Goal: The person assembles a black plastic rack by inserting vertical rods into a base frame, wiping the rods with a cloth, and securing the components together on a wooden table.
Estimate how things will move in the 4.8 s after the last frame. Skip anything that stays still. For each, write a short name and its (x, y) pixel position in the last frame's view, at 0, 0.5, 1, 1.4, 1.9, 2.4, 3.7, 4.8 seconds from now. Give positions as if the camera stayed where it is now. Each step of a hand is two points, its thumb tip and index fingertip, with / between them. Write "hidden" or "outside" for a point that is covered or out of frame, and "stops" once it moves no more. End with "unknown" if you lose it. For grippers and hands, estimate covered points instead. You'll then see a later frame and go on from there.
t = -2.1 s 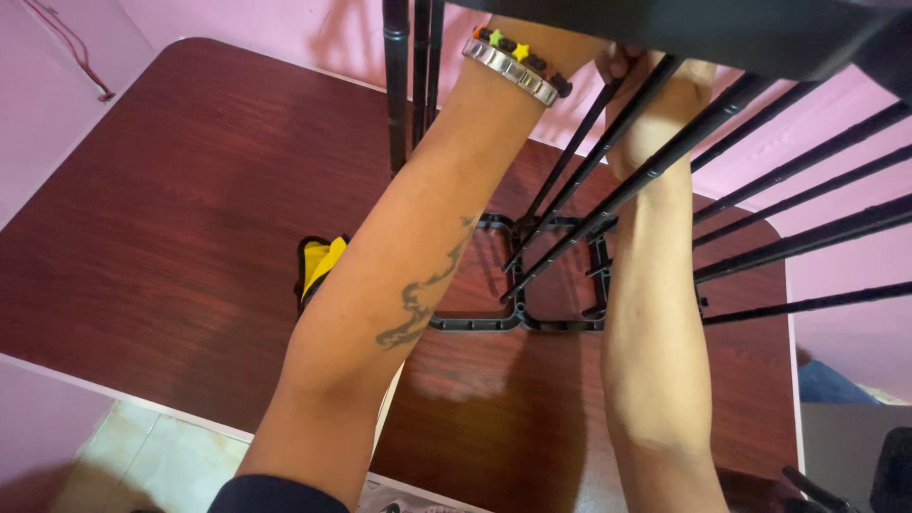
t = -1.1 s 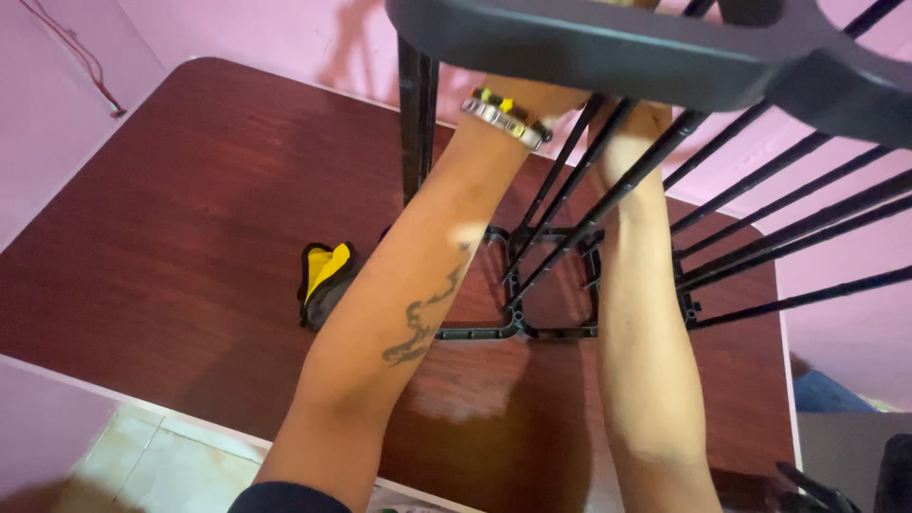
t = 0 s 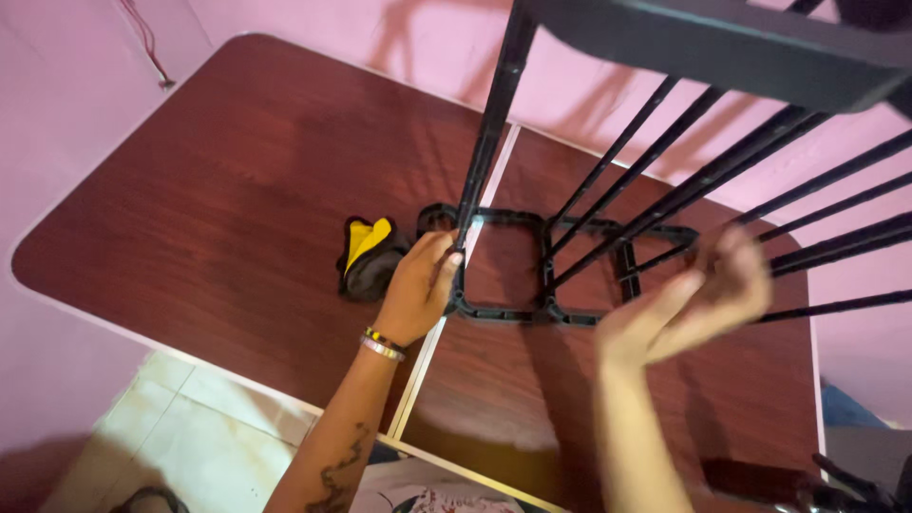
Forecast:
black plastic rack with rods: (634, 221) (605, 255) (602, 251) (603, 247) stops
left hand: (455, 257)/(460, 235) (455, 285)/(457, 264) (458, 284)/(454, 275) (458, 286)/(454, 274) (463, 286)/(460, 275) (461, 294)/(458, 283) (457, 297)/(454, 290) (465, 253)/(464, 243)
right hand: (675, 275)/(721, 245) (466, 321)/(473, 297) (465, 321)/(475, 302) (464, 323)/(474, 306) (463, 323)/(471, 307) (464, 323)/(473, 302) (465, 286)/(473, 277) (468, 258)/(468, 256)

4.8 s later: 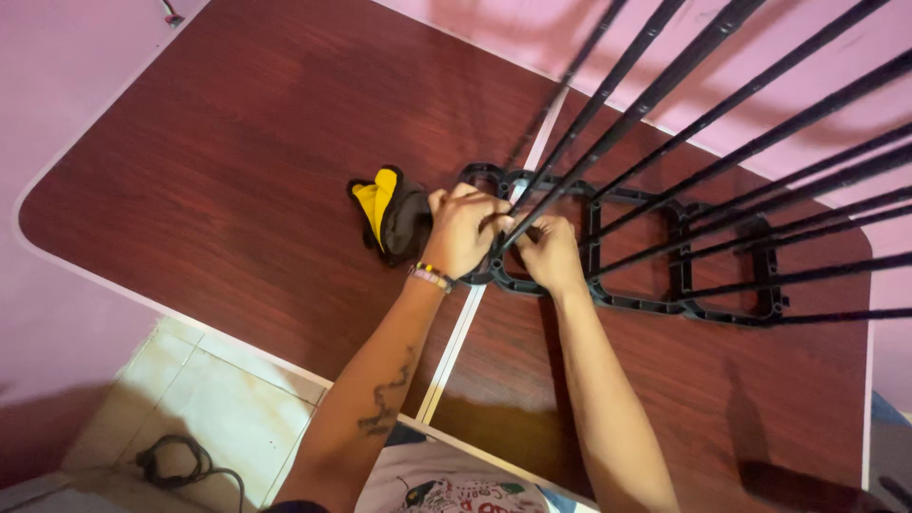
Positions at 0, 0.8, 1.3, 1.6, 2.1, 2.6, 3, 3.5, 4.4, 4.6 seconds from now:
black plastic rack with rods: (656, 214) (653, 214) (667, 222) (667, 226) (678, 226) (709, 211) (720, 199) (752, 204) (742, 208) (736, 209)
left hand: (505, 219)/(504, 210) (500, 226)/(497, 223) (502, 221)/(498, 217) (500, 220)/(498, 212) (506, 219)/(502, 212) (504, 222)/(502, 215) (496, 199)/(493, 179) (799, 165)/(797, 143) (784, 180)/(774, 159) (763, 196)/(766, 174)
right hand: (506, 226)/(507, 223) (510, 216)/(506, 204) (608, 269)/(640, 262) (600, 271)/(605, 260) (605, 276)/(613, 269) outside outside outside outside outside

